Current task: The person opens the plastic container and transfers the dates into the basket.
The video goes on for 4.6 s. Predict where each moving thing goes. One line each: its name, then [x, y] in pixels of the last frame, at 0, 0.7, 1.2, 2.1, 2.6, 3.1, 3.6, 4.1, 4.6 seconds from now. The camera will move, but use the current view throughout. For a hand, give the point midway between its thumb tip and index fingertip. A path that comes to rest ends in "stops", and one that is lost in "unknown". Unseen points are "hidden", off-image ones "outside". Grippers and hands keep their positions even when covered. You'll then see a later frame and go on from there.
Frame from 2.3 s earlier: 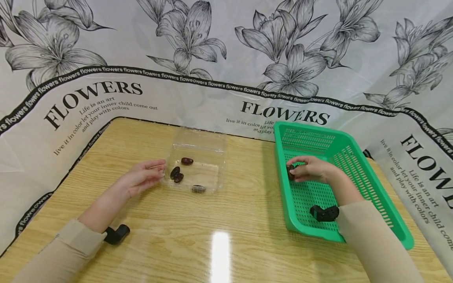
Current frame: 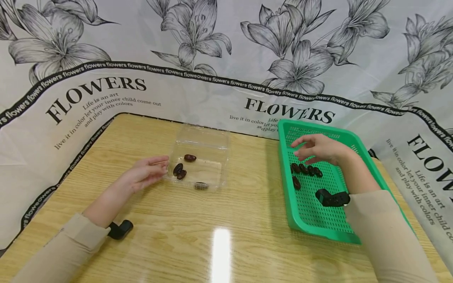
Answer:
dark brown date: [202, 186] [202, 186] [202, 186] [199, 185] [191, 180] [197, 175] [201, 164] [210, 158] [230, 152]
right hand: [298, 151] [244, 154] [213, 172] [203, 182] [198, 180] [200, 172] [204, 162] [214, 155] [234, 149]

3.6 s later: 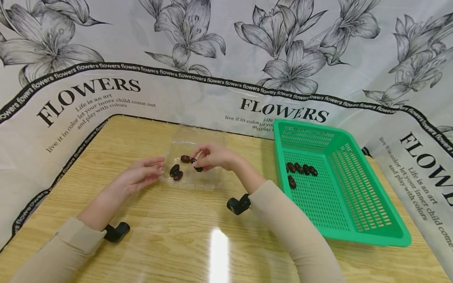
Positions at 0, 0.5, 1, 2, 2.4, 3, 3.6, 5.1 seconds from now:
dark brown date: [197, 165] [206, 159] [225, 153] [255, 149] [278, 149] [295, 158] [299, 170] [300, 182]
right hand: [200, 162] [210, 156] [230, 149] [260, 145] [281, 145] [299, 155] [303, 167] [305, 177]

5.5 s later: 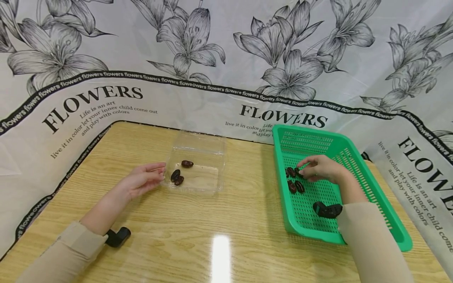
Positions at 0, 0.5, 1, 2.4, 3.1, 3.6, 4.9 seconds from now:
right hand: [305, 169] [286, 146] [256, 143] [196, 162] [191, 166] [189, 168] [200, 157]

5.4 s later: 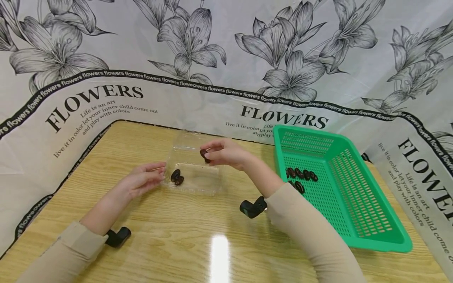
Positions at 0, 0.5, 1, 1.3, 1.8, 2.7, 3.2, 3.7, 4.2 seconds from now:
dark brown date: [205, 156] [221, 150] [248, 147] [262, 147] [283, 150] [308, 161] [310, 170] [309, 174] [308, 181]
right hand: [211, 152] [228, 146] [254, 143] [267, 142] [288, 146] [315, 157] [317, 165] [312, 169] [312, 176]

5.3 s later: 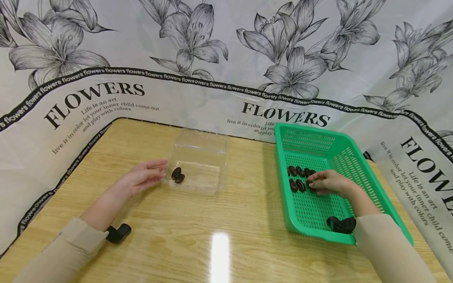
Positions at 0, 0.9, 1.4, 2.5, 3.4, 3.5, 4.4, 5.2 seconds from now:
dark brown date: [180, 178] [180, 178] [180, 178] [180, 178] [179, 179] [179, 179] [184, 168] [214, 155]
right hand: [314, 182] [310, 161] [278, 141] [200, 168] [186, 180] [185, 179] [190, 167] [220, 153]

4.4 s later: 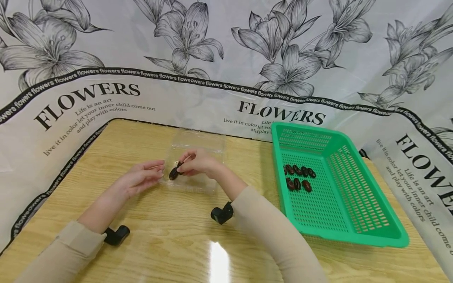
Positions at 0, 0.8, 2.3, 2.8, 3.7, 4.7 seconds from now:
dark brown date: [180, 168] [210, 154] [253, 147] [274, 146] [306, 150] [318, 164]
right hand: [186, 167] [216, 153] [259, 143] [279, 143] [313, 147] [326, 160]

